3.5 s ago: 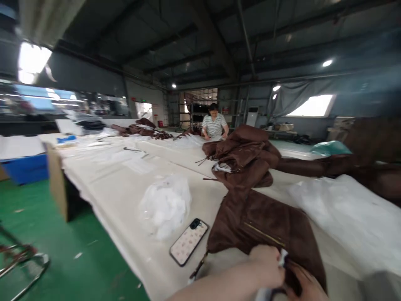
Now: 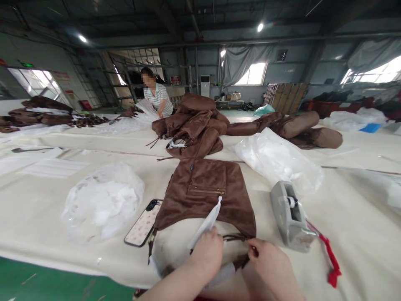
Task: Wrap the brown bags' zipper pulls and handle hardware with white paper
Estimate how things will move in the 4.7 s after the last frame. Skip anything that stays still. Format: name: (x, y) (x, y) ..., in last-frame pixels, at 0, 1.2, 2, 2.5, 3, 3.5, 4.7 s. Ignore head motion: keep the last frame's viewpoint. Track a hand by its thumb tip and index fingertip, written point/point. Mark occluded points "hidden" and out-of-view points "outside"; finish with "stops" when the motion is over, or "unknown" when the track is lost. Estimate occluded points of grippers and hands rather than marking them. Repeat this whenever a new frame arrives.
long white paper strip: (222, 274) (187, 295) (186, 294) (186, 293) (190, 287) (196, 280) (204, 273)
left hand: (217, 242)/(221, 249) (205, 287)/(197, 291) unknown
right hand: (254, 249)/(246, 247) (243, 251)/(243, 250) (235, 257)/(228, 261) (233, 250)/(239, 272) (227, 261)/(231, 280) (246, 256)/(236, 237) (249, 257)/(235, 243)

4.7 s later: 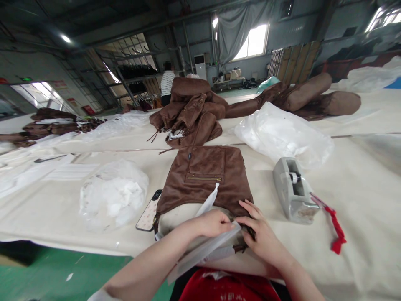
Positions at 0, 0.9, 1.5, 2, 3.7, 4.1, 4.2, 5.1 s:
long white paper strip: (206, 249) (215, 251) (245, 226) (247, 223) (241, 224) (219, 242) (219, 242) (213, 271)
piece of clear tape: hidden hidden hidden hidden (310, 201) (309, 213) (309, 215) (245, 229)
left hand: (235, 227)/(221, 232) (240, 220)/(242, 226) (241, 231)/(241, 231) (240, 237)/(244, 227) (236, 224)/(236, 231) (238, 221)/(237, 230) (241, 221)/(238, 229) (241, 232)/(244, 241)
right hand: (249, 232)/(235, 221) (249, 231)/(245, 236) (243, 225)/(244, 240) (246, 224)/(247, 242) (316, 204)/(310, 204) unknown

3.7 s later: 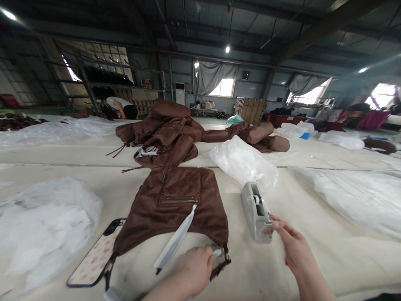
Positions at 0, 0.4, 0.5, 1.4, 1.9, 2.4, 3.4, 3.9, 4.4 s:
long white paper strip: (216, 253) (193, 281) (192, 280) outside outside outside outside outside outside
piece of clear tape: (270, 221) (270, 232) (270, 234) (220, 257) (218, 260) hidden hidden hidden hidden
left hand: (212, 254)/(210, 263) (213, 250)/(212, 261) (216, 248)/(213, 260) (216, 262)/(218, 274) (215, 257)/(216, 268) (216, 255)/(215, 269) (216, 278)/(220, 269) (213, 263)/(214, 265) (217, 257)/(215, 266)

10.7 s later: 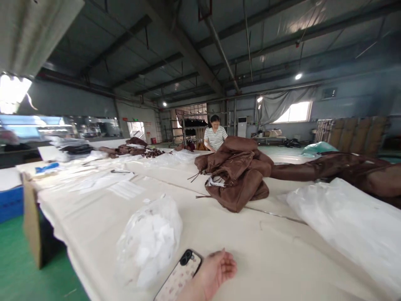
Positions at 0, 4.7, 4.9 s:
left hand: (225, 249)/(231, 259) (165, 252)/(169, 244) (168, 241)/(171, 241)

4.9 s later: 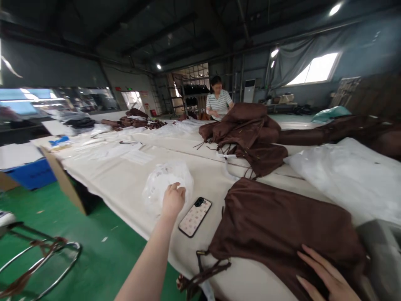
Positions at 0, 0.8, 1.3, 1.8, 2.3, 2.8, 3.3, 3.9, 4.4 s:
small white paper square: hidden (299, 248) (298, 258) (300, 263) (293, 261) (289, 258) (290, 261) (293, 253) (294, 261)
small white paper square: hidden hidden (301, 261) outside outside stops
left hand: (183, 190)/(185, 191) (299, 244)/(299, 246) (300, 252)/(300, 256) (301, 254)/(297, 254) (301, 261)/(296, 258) (289, 257)/(289, 261) (289, 257)/(292, 266) (294, 252)/(297, 264) (293, 253)/(296, 260)

